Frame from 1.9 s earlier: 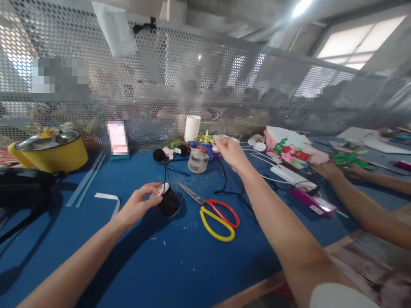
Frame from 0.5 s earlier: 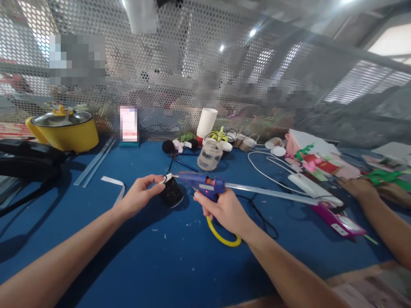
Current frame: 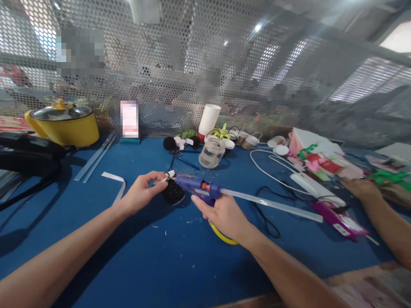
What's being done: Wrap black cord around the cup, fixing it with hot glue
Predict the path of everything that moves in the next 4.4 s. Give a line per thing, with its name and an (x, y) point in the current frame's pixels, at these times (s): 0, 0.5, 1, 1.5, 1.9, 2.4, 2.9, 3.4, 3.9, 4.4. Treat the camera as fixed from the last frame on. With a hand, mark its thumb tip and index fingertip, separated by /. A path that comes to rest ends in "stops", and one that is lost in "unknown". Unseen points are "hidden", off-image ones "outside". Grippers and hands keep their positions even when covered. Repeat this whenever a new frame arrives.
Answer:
blue hot glue gun: (202, 187) (203, 186) (201, 187) (205, 183) (206, 183) (205, 184) (203, 187) (201, 189) (206, 180) (200, 189)

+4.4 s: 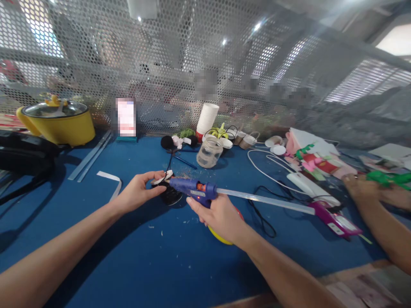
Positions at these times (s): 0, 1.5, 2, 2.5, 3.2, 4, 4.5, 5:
blue hot glue gun: (197, 189) (225, 133) (221, 142) stops
black cord: (170, 163) (170, 163) (170, 163) (171, 163) (183, 167) (185, 168) (181, 167) (179, 166)
right hand: (189, 199)/(191, 205) (222, 136)/(220, 144) (226, 134)/(225, 151) (162, 166)/(172, 185) (180, 170)/(180, 172) (183, 173)/(183, 176) (180, 171)/(181, 176) (177, 172)/(180, 174)

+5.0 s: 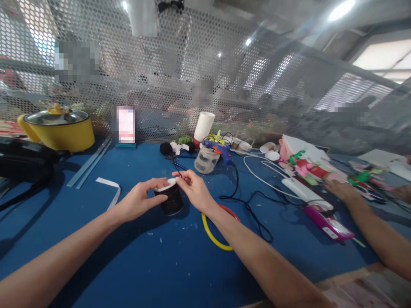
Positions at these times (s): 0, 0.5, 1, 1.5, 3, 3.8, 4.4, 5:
paper cup wrapped in black cord: (170, 197) (174, 197) (174, 191) (168, 206) (170, 197) (171, 199) stops
blue hot glue gun: (220, 150) (220, 150) (220, 150) (220, 150) (219, 147) (207, 184) (198, 197) (200, 194)
black cord: (178, 172) (185, 169) (187, 169) (174, 175) (170, 172) stops
left hand: (167, 196)/(169, 191) (166, 189)/(165, 180) (138, 158)/(136, 177) (173, 197)/(171, 192) (167, 190)/(162, 194) (164, 190)/(161, 194) (166, 190)/(160, 195) (164, 191)/(158, 195)
right hand: (176, 178)/(179, 180) (184, 175)/(186, 178) (186, 173)/(189, 177) (175, 187)/(179, 190) (220, 144)/(222, 153) (200, 195)/(198, 200) (192, 205)/(191, 206) (194, 203)/(193, 204)

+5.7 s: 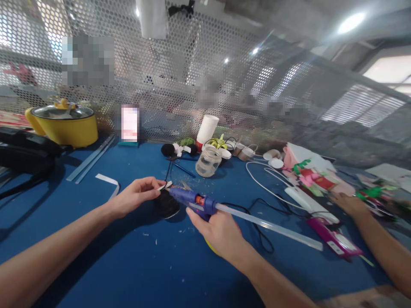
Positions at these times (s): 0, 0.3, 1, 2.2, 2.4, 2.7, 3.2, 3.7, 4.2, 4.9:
blue hot glue gun: (196, 201) (196, 202) (203, 193) (203, 195) (204, 192) (204, 189) (204, 193) stops
right hand: (190, 209)/(188, 207) (189, 209)/(188, 208) (194, 202)/(199, 213) (193, 205)/(197, 218) (195, 200)/(199, 215) stops

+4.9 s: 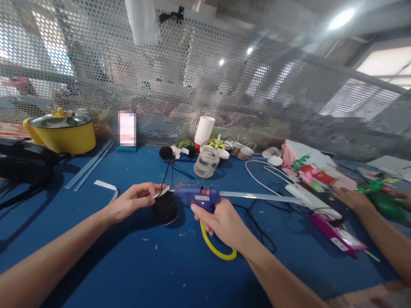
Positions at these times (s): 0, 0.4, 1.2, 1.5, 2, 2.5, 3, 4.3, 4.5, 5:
blue hot glue gun: (200, 195) (199, 199) (200, 199) (202, 193) (203, 187) (217, 145) (215, 150) (217, 154) stops
black cord: (165, 175) (165, 175) (165, 175) (165, 175) (165, 175) (165, 175) (165, 175) (184, 182) (183, 182) (180, 182)
right hand: (192, 205)/(198, 217) (190, 210)/(196, 219) (191, 210)/(197, 222) (194, 204)/(200, 217) (196, 198)/(201, 205) (214, 148)/(213, 153) (223, 146)/(223, 156) (181, 187)/(181, 190) (180, 188)/(181, 192) (177, 189)/(177, 191)

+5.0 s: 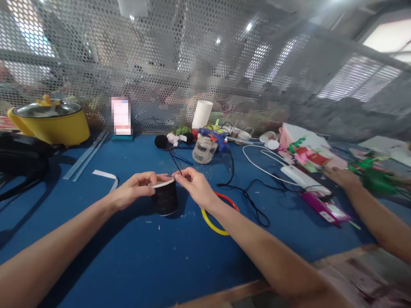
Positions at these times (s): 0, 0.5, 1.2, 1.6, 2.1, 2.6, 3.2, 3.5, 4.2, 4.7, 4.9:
paper cup wrapped in black cord: (165, 197) (163, 197) (166, 197) (166, 196) (165, 199) (168, 188) (167, 191) (165, 192) (169, 190) stops
blue hot glue gun: (215, 136) (215, 136) (215, 136) (215, 136) (215, 136) (215, 136) (215, 128) (214, 146) (201, 185) (198, 188) (199, 188)
black cord: (178, 168) (175, 169) (176, 168) (171, 170) (165, 172) (158, 161) stops
left hand: (159, 192)/(154, 190) (156, 191)/(153, 190) (165, 193)/(165, 192) (167, 191)/(165, 188) (165, 188)/(161, 194) (162, 184)/(162, 187) (162, 186)/(158, 191) (160, 187)/(155, 191) (163, 183)/(158, 190) stops
right hand: (175, 175)/(175, 177) (172, 176)/(175, 179) (175, 177)/(176, 181) (173, 180)/(174, 183) (169, 186)/(171, 189) (220, 131)/(226, 140) (213, 132)/(215, 141) (206, 160)/(204, 161) (192, 195)/(192, 200) stops

